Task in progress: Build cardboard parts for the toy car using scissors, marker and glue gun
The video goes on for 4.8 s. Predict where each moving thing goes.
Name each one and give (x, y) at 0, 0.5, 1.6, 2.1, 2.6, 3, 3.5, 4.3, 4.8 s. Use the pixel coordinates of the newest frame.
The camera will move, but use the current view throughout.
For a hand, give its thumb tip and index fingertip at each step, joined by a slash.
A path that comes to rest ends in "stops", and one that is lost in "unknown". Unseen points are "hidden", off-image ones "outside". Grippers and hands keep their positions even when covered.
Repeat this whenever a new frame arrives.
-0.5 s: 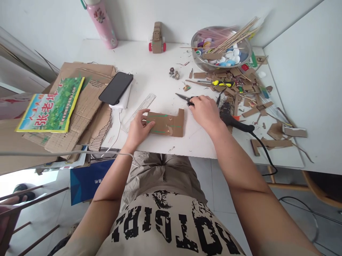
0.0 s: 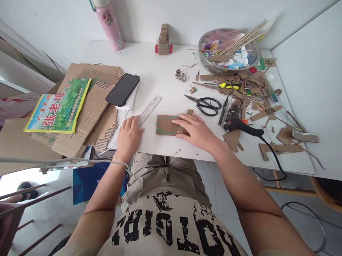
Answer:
L-shaped cardboard piece with green print: (172, 125) (172, 125) (172, 125) (172, 125) (172, 125) (172, 125) (172, 125) (179, 123) (176, 119)
clear plastic ruler: (146, 112) (151, 114) (182, 118) (183, 119) (185, 120) (185, 120) (184, 120) (180, 123) (198, 107)
left hand: (138, 127)/(141, 117) (141, 124)/(142, 120) (161, 132)/(168, 129) (161, 132)/(167, 130) (162, 133)/(169, 122) (163, 133)/(169, 122) (163, 133)/(169, 122) (157, 126)/(164, 118) (192, 141)/(190, 118)
right hand: (175, 134)/(166, 124) (174, 129)/(170, 119) (185, 123)/(174, 115) (187, 123)/(180, 117) (192, 123)/(184, 118) (192, 123)/(184, 118) (192, 123)/(183, 118) (188, 133)/(180, 123) (196, 121)/(196, 111)

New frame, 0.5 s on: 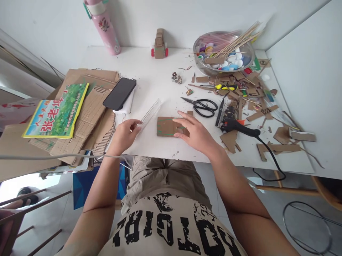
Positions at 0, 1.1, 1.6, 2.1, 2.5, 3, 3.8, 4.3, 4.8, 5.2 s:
L-shaped cardboard piece with green print: (172, 127) (172, 127) (172, 127) (172, 127) (172, 127) (172, 127) (176, 125) (173, 122) (162, 134) (162, 133)
clear plastic ruler: (147, 117) (178, 121) (179, 121) (181, 122) (181, 123) (180, 122) (177, 125) (194, 109) (180, 124) (181, 122)
left hand: (139, 128)/(139, 123) (159, 134)/(166, 131) (159, 134)/(165, 132) (160, 136)/(166, 124) (161, 136)/(166, 124) (161, 136)/(166, 125) (155, 129)/(161, 121) (190, 143)/(187, 120) (168, 145)/(169, 141) (165, 147)/(171, 128)
right hand: (172, 132)/(167, 121) (182, 125)/(171, 117) (184, 125)/(178, 119) (189, 125)/(182, 120) (189, 125)/(181, 120) (189, 125)/(180, 121) (186, 135)/(177, 126) (192, 124)/(193, 113) (188, 128)/(179, 120) (189, 127)/(179, 119)

